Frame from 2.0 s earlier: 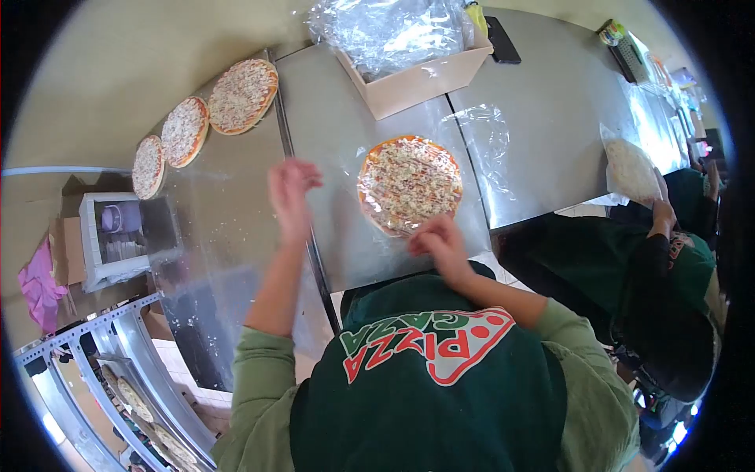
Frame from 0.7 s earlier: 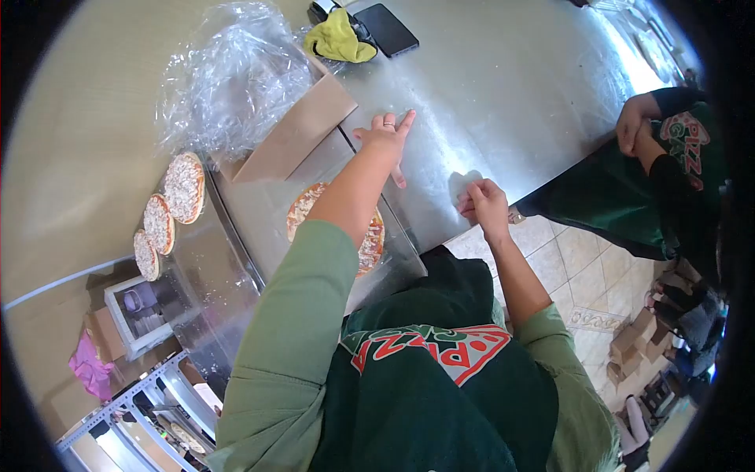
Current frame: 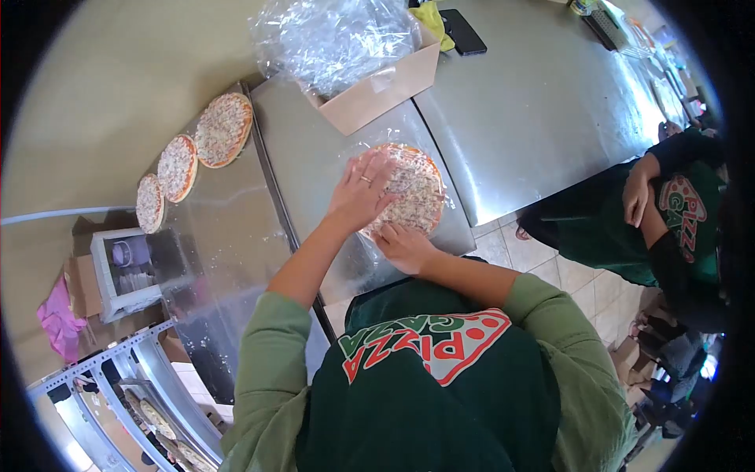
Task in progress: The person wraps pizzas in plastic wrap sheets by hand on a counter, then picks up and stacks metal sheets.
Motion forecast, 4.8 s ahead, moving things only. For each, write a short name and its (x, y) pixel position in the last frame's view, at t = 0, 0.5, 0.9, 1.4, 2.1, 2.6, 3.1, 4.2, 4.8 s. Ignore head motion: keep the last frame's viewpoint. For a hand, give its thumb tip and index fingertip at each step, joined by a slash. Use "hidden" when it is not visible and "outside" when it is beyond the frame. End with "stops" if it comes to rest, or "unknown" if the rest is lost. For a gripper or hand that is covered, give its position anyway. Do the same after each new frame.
pizza with cheese topping: (400, 192) (392, 195) (442, 182) (570, 132) stops
clear plastic wrap sheet: (396, 197) (395, 199) (444, 188) (574, 127) (568, 129) stops
clear plastic wrap sheet: hidden hidden hidden hidden (307, 67) (204, 135) (287, 201) (326, 189) (400, 215)
left hand: (394, 196)/(392, 161) (314, 215)/(319, 213) (411, 179)/(410, 180) (379, 62)/(369, 54) (283, 88)/(276, 81) (143, 195)/(147, 175) (211, 239)/(219, 228) (260, 210)/(282, 225) (322, 205)/(327, 231)
right hand: (384, 251)/(381, 238) (429, 159)/(432, 158) (470, 159)/(463, 153) (557, 130)/(572, 111) (300, 73)/(297, 36) (379, 28)/(382, 20) (371, 118)/(338, 68) (329, 180)/(318, 185) (431, 167)/(429, 174)

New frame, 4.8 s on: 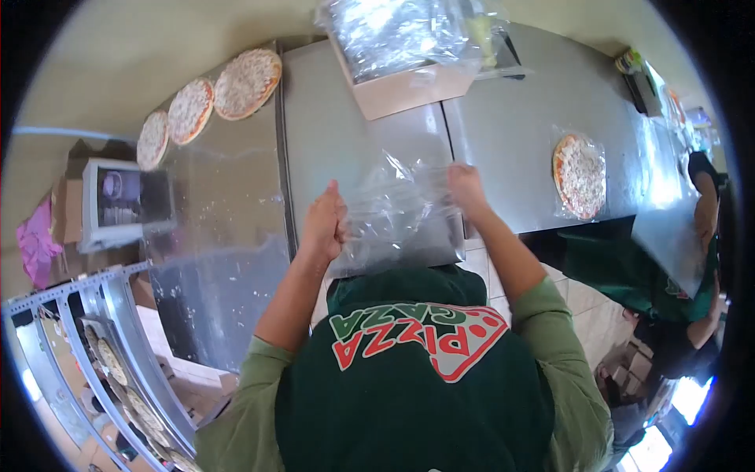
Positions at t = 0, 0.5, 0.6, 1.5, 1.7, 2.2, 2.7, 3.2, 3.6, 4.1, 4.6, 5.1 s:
pizza with cheese topping: (248, 84) (248, 84) (248, 84) (248, 84) (248, 84) (242, 81) (267, 118) (432, 190) (425, 191) stops
clear plastic wrap sheet: (399, 210) (412, 192) (409, 199) (417, 201) (418, 201) (418, 201) (418, 201) (418, 201) (418, 201) (401, 203) (411, 196) (452, 190)
left hand: (332, 181)/(330, 209) (306, 196)/(313, 211) (302, 207)/(303, 218) (399, 230)/(389, 163) (391, 192)/(365, 141) (200, 132)/(232, 113) (237, 132)/(259, 108) (393, 172)/(423, 171) (336, 177)/(352, 167) (321, 167)/(313, 158) (369, 193)/(360, 175) (480, 197)/(493, 160)
right hand: (443, 172)/(440, 179) (514, 158)/(514, 159) (521, 163)/(520, 165) (506, 202)/(502, 146) (501, 183)/(493, 152) (493, 194)/(478, 167) (497, 191)/(492, 173) (513, 190)/(512, 174) (528, 182)/(534, 166) (321, 270)/(323, 258) (447, 231)/(446, 230) (541, 204)/(554, 197)

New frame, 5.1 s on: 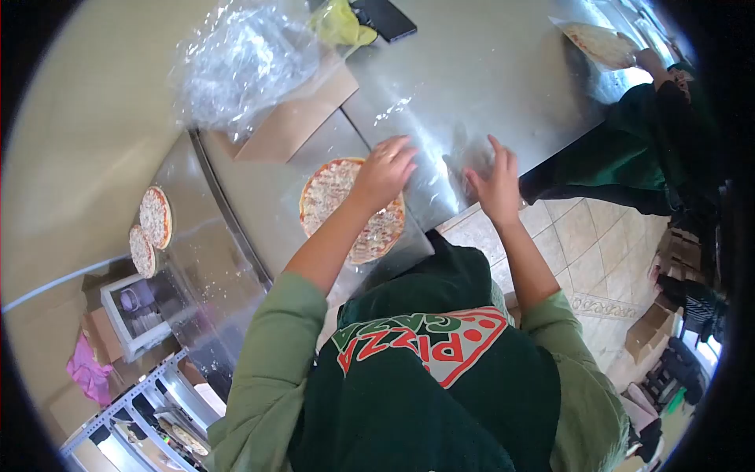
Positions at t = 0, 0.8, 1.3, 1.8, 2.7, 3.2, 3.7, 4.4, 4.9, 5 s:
pizza with cheese topping: (350, 210) (350, 210) (350, 210) (352, 208) (582, 26) stops
clear plastic wrap sheet: (395, 183) (352, 210) (353, 209) (351, 215) (522, 91) (522, 91) (522, 91) (522, 91) hidden hidden
clear plastic wrap sheet: hidden hidden hidden hidden (245, 79) (183, 153) (168, 236) (283, 229) (305, 214) (308, 224)
left hand: (414, 184)/(410, 140) (357, 270)/(352, 254) (341, 221)/(322, 193) (291, 248)/(297, 240) (249, 73)/(239, 72) (126, 210)/(136, 193) (115, 310)/(116, 293) (258, 257)/(261, 256) (231, 269)/(251, 281) (235, 266)/(255, 280)
right hand: (477, 162)/(490, 146) (375, 218)/(363, 201) (357, 272)/(345, 260) (361, 191)/(377, 174) (408, 25)/outside (253, 104)/(277, 95) (228, 105)/(225, 78) (282, 248)/(274, 247) (290, 217)/(288, 221) (292, 215)/(289, 218)

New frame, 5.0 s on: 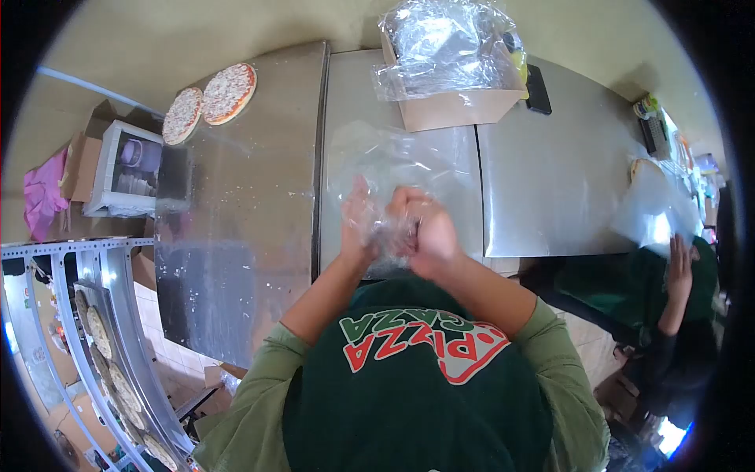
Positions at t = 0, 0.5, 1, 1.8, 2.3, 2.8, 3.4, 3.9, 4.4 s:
pizza with cheese topping: (229, 93) (229, 93) (229, 93) (229, 93) (226, 93) (241, 112) (436, 207) (465, 199) (465, 199)
clear plastic wrap sheet: (395, 195) (437, 214) (448, 213) (443, 215) (443, 215) (443, 215) (443, 215) (443, 215) (437, 201)
left hand: (353, 179)/(362, 205) (339, 194)/(337, 200) (434, 228)/(423, 178) (384, 207)/(365, 149) (183, 136)/(215, 127) (219, 126)/(234, 104) (405, 185)/(432, 187) (406, 185)/(421, 194) (343, 165)/(337, 160)
right hand: (444, 175)/(441, 175) (546, 200)/(544, 205) (573, 212)/(574, 214) (547, 220)/(538, 186) (528, 231)/(524, 195) (525, 228)/(526, 191) (534, 217)/(547, 196) (535, 208)/(541, 196) (346, 253)/(346, 247)

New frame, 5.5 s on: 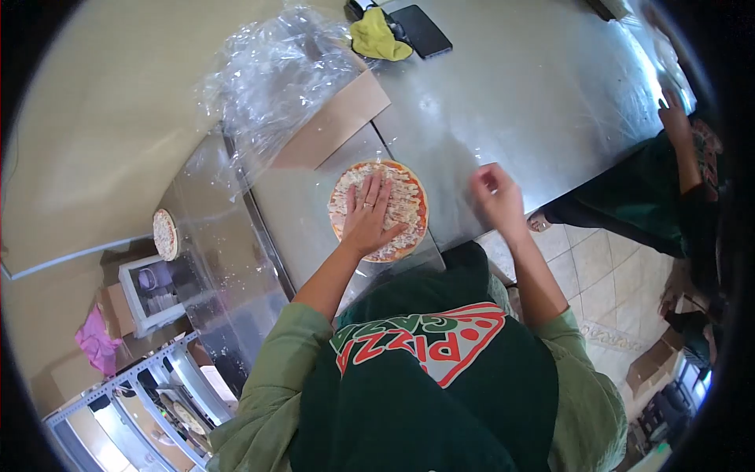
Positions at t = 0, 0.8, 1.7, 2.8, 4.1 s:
pizza with cheese topping: (377, 211) (377, 211) (533, 124) (625, 58) (625, 58)
clear plastic wrap sheet: (401, 201) (369, 218) (535, 119) (491, 176) hidden
clear plastic wrap sheet: hidden hidden hidden (175, 250) (325, 192)
left hand: (404, 223)/(388, 181) (328, 209)/(309, 191) (293, 119)/(261, 101) (162, 320)/(161, 300) (298, 246)/(289, 237)
right hand: (473, 182)/(476, 175) (374, 250)/(371, 233) (558, 115)/(575, 98) (246, 162)/(223, 136) (330, 211)/(327, 202)

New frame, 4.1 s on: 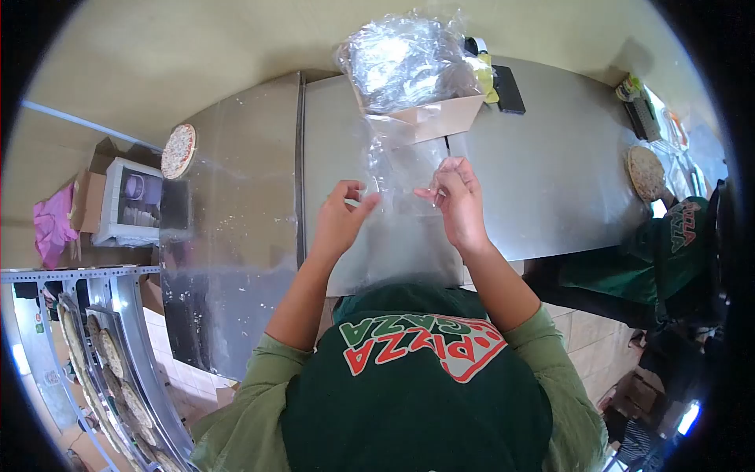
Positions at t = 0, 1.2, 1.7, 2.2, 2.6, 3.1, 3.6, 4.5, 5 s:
pizza with cheese topping: (178, 151) (178, 151) (178, 151) (178, 151) (178, 151) (182, 150) (228, 195) (435, 208) (435, 208)
clear plastic wrap sheet: (401, 171) (431, 213) (435, 219) (435, 219) (435, 219) (435, 219) (435, 219) (435, 219) (408, 207)
left hand: (375, 199)/(363, 191) (367, 210)/(360, 198) (386, 249)/(375, 203) (359, 222)/(339, 171) (161, 197)/(178, 189) (169, 185)/(177, 159) (212, 188)/(227, 171) (331, 179)/(345, 175) (318, 170)/(316, 178)
right hand: (440, 176)/(442, 168) (513, 193)/(515, 193) (545, 191)/(558, 179) (497, 213)/(513, 176) (479, 221)/(476, 188) (483, 220)/(476, 187) (498, 205)/(498, 184) (415, 243)/(412, 229) (341, 253)/(342, 253)

